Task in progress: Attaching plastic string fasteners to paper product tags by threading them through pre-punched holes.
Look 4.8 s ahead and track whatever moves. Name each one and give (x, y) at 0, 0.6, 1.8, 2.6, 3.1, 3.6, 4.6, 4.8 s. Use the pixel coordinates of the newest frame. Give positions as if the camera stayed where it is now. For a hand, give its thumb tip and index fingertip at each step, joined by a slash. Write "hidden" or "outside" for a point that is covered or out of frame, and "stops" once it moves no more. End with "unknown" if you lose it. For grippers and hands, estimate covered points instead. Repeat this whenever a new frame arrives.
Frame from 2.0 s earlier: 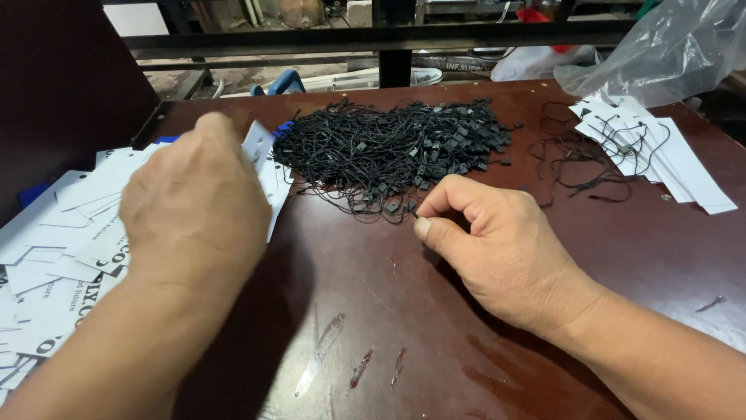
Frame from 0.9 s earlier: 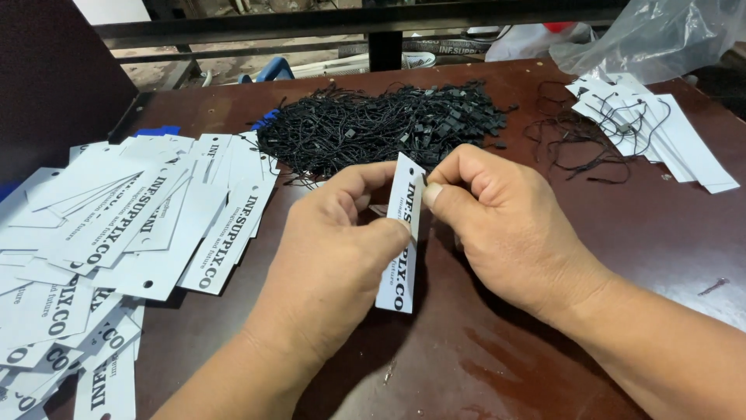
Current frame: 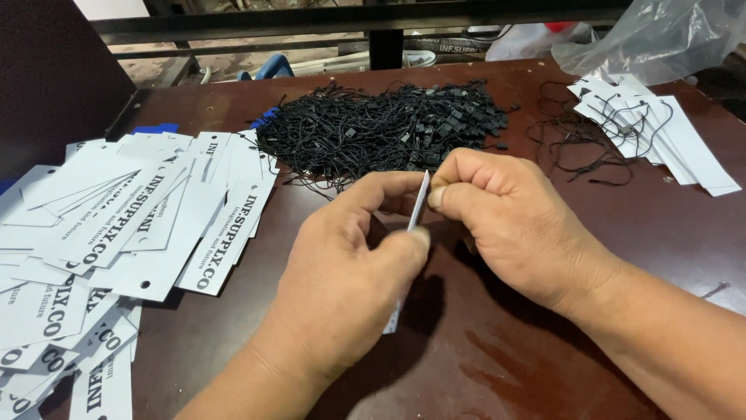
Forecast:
white paper tag: (410, 233) (416, 243) (486, 214) (498, 209) (622, 129) (693, 148) (706, 136) (706, 136)
black string fastener: (429, 191) (422, 191) (420, 190) (437, 197) (587, 100) (631, 128) hidden hidden
black string fastener: hidden hidden hidden hidden (464, 213) (464, 213) (421, 191) (423, 189)
left hand: (411, 242)/(436, 193) (415, 188)/(422, 191) (398, 190)/(398, 215) (357, 168)/(360, 185) (457, 240)/(441, 244) (414, 207)/(416, 218) (383, 167)/(386, 179) (385, 168)/(387, 181)
right hand: (434, 194)/(440, 220) (428, 193)/(432, 216) (500, 154)/(478, 144) (483, 211)/(512, 213) (620, 88)/(624, 81) (686, 105)/(682, 79) (442, 186)/(450, 190) (442, 186)/(455, 192)

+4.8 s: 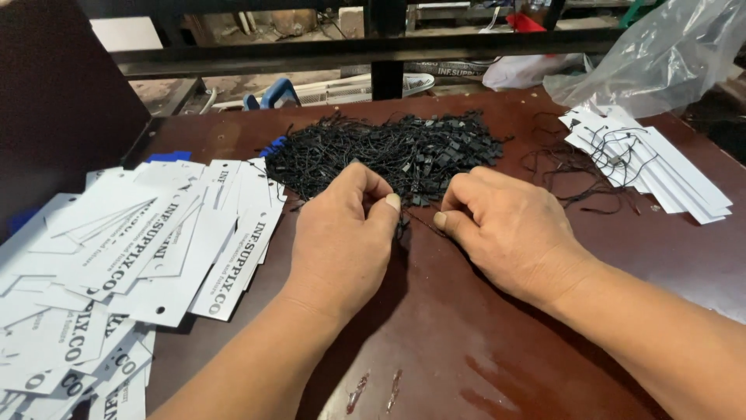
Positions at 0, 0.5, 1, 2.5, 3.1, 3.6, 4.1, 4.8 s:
white paper tag: (238, 264) (238, 264) (238, 264) (238, 264) (271, 234) (241, 273) (275, 248) (441, 263)
black string fastener: (424, 223) (450, 234) (458, 230) (434, 234) (435, 229) (437, 229) (436, 231) (454, 269)
left hand: (388, 199)/(390, 211) (394, 202)/(394, 202) (434, 176)/(434, 183) (420, 210)/(411, 181) (276, 234)/(235, 246) (274, 228)/(255, 213) (265, 181)/(288, 163) (427, 212)/(437, 206)
right hand: (442, 214)/(454, 219) (475, 188)/(478, 190) (510, 147)/(500, 142) (442, 232)/(444, 241) (460, 213)/(458, 227) (460, 214)/(458, 228) (457, 214)/(454, 223) (442, 206)/(435, 222)

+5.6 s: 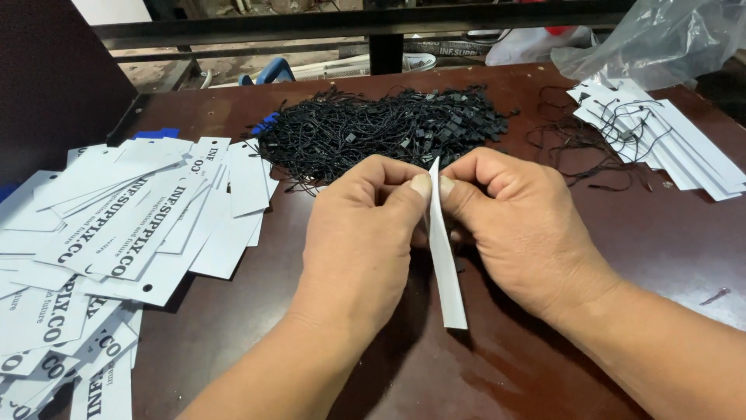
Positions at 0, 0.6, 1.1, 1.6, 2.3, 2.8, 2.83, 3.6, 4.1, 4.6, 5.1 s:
white paper tag: (444, 245) (456, 243) (627, 144) (681, 149) stops
black string fastener: (455, 239) (422, 185) (612, 109) (622, 129) (622, 129) hidden hidden hidden hidden hidden hidden
black string fastener: hidden hidden hidden hidden (374, 212) (434, 212) (438, 214) (422, 207) (439, 215) (440, 215) (414, 220)
left hand: (425, 184)/(434, 193) (405, 181)/(405, 200) (469, 232)/(456, 236) (440, 199)/(442, 210) (336, 167)/(343, 164) (409, 168)/(408, 128) (406, 168)/(407, 143) (399, 162)/(392, 164) (366, 147)/(373, 149) (386, 169)/(395, 150) (393, 196)/(412, 148)
right hand: (429, 183)/(432, 204) (442, 202)/(417, 194) (638, 105)/(631, 97) (698, 84)/(707, 62) (381, 199)/(399, 205) (431, 138)/(432, 152) (437, 135)/(437, 149) (415, 180)/(389, 159) (516, 109)/(498, 109) (477, 142)/(468, 113) (421, 214)/(408, 198)

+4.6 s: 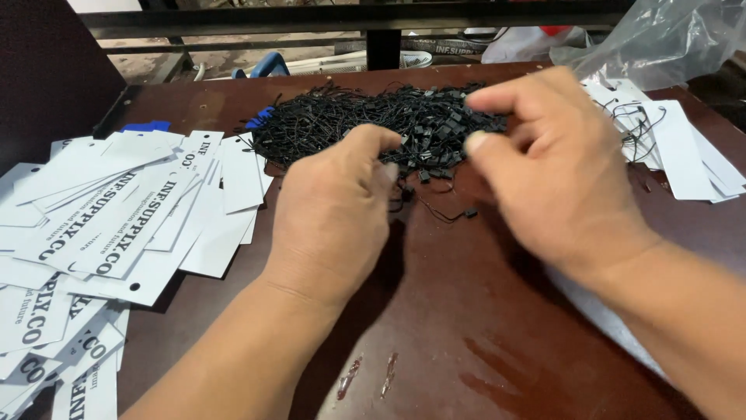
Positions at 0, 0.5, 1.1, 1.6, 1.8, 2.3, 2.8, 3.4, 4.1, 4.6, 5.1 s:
white paper tag: (103, 166) (103, 166) (103, 166) (137, 158) (147, 155) (166, 151) (115, 106) (416, 167) (437, 247) (487, 239) (454, 228)
black string fastener: (441, 215) (414, 220) (410, 208) (424, 213) (424, 213) (425, 214) (428, 215) (439, 212) (443, 218) (440, 207) (437, 195)
left hand: (385, 166)/(395, 148) (394, 195)/(412, 146) (401, 191)/(415, 126) (165, 143)/(109, 127) (151, 161)/(114, 157) (174, 170)/(129, 142) (104, 94)/(107, 114) (405, 184)/(434, 177) (416, 170)/(447, 196) (420, 178)/(418, 190) (426, 170)/(431, 165)
right hand: (480, 140)/(470, 111) (422, 214)/(408, 197) (406, 219)/(406, 212) (421, 197)/(427, 209) (422, 198)/(428, 215) (423, 198)/(429, 213) (425, 196)/(430, 210) (440, 183)/(438, 196) (437, 179)/(438, 193) (468, 158)/(431, 192) (436, 179)/(419, 175)

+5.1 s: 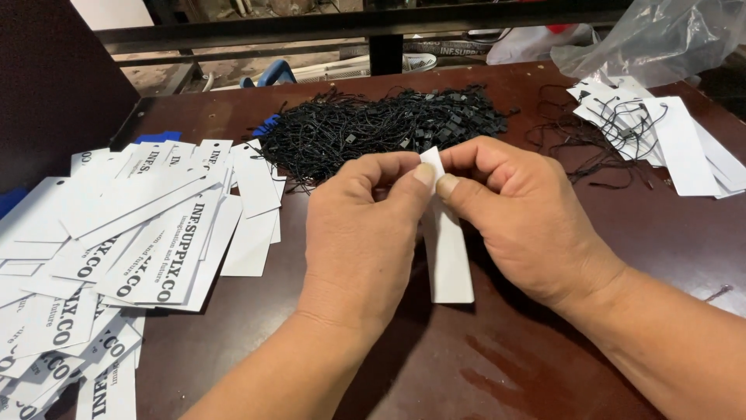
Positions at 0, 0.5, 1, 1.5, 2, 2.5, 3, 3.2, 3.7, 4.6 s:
white paper tag: (446, 228) (428, 240) (432, 250) (423, 251) (421, 252) (414, 249) (413, 248) (414, 247) (414, 246) (445, 269)
black string fastener: (436, 196) (446, 220) (450, 221) (439, 217) (432, 214) (445, 199) (436, 195) (436, 201) (441, 202) (418, 193)
left hand: (424, 172)/(429, 167) (429, 181)/(451, 174) (446, 180)/(447, 185) (424, 185)/(438, 183) (421, 187)/(434, 183) (429, 190)/(441, 181) (424, 189)/(433, 178) (425, 188)/(434, 179) (436, 183)/(444, 182) (403, 189)/(404, 203)
right hand: (434, 180)/(418, 177) (443, 178)/(443, 190) (435, 181)/(443, 197) (434, 184)/(439, 194) (433, 185)/(436, 201) (461, 181)/(465, 191) (442, 180)/(446, 180) (438, 176)/(444, 189) (438, 171)/(446, 197) (431, 217)/(424, 221)

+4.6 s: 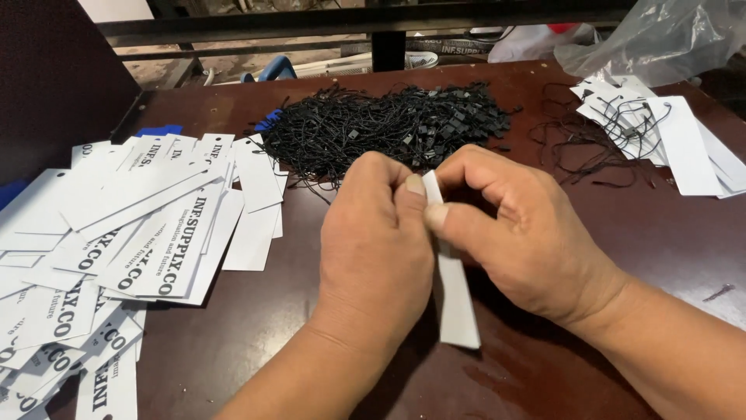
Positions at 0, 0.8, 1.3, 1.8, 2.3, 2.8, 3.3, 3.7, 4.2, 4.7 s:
white paper tag: (451, 262) (630, 152) (680, 159) stops
white paper tag: (136, 191) (136, 191) (136, 191) (136, 191) (136, 191) (136, 191) (136, 191) (136, 191) (184, 169) (233, 144)
black string fastener: (424, 187) (605, 108) (616, 117) (631, 129) hidden hidden hidden hidden hidden hidden
black string fastener: hidden (451, 223) (451, 223) (393, 206) (410, 201) (413, 214) (397, 208) (411, 207) (410, 220) (407, 221)
left hand: (407, 184)/(407, 199) (430, 206)/(429, 226) (384, 181)/(395, 189) (331, 147)/(321, 142) (394, 191)/(396, 165) (400, 170)/(404, 172) (366, 158)/(380, 149) (408, 188)/(413, 156) (237, 167)/(206, 142) (255, 161)/(222, 134)
right hand: (435, 212)/(427, 217) (637, 108)/(646, 91) (597, 127)/(593, 108) (423, 196)/(420, 194) (431, 176)/(448, 191) (463, 97)/(472, 101) (569, 111)/(571, 98) (427, 209)/(411, 201) (434, 190)/(435, 212) (432, 201)/(432, 222)

